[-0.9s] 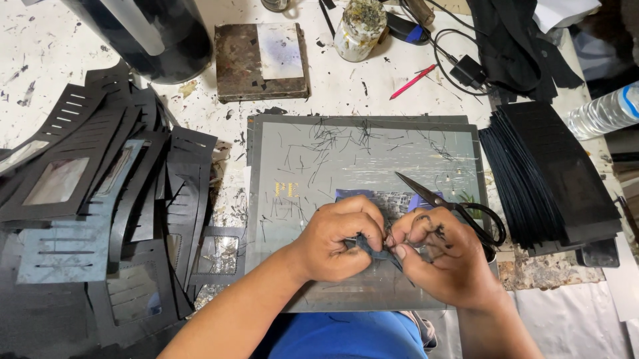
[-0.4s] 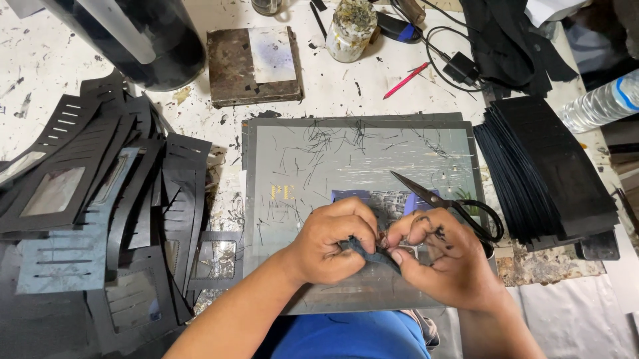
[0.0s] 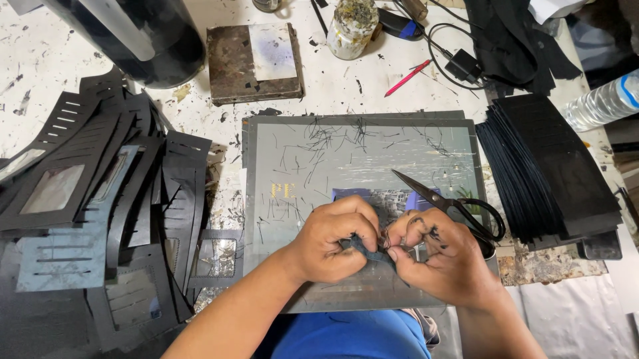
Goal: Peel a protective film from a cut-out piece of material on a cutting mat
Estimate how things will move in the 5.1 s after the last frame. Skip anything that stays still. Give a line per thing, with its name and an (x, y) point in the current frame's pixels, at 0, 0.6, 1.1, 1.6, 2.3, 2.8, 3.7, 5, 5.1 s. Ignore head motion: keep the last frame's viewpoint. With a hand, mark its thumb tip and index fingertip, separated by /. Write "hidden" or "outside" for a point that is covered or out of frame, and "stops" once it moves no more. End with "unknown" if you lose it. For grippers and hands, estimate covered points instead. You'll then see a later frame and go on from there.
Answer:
right hand: (394, 250)/(416, 246) (392, 247)/(414, 241) (392, 250)/(414, 244) (394, 245)/(418, 245) (393, 245)/(418, 244) (391, 248)/(412, 246) (397, 252)/(413, 244) (409, 242)/(432, 241) (409, 245)/(432, 240)

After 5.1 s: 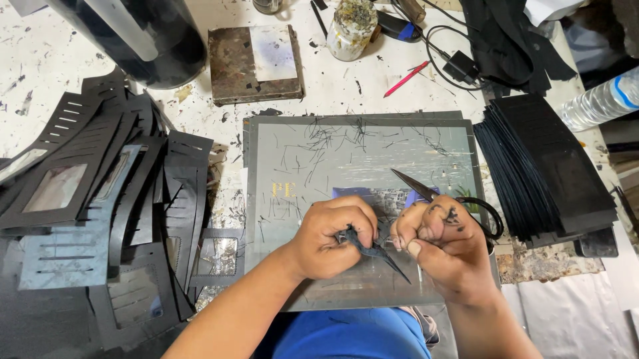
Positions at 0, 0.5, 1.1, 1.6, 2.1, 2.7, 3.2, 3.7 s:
black cut-out leather panel with clear window: (376, 252) (376, 252) (351, 252) (350, 255) (349, 256) (356, 256) stops
left hand: (355, 240)/(367, 246) (353, 241)/(368, 241) (348, 234)/(342, 227) (349, 235)/(341, 235) (349, 235)/(344, 238) (359, 236)/(352, 237) (355, 231)/(352, 233) (358, 234)/(361, 232)
right hand: (411, 244)/(433, 239) (416, 243)/(438, 232) (407, 244)/(424, 242) (369, 265)/(396, 270) (364, 256)/(385, 269) (375, 247)/(402, 268) (370, 249)/(399, 261) (375, 243)/(400, 265)

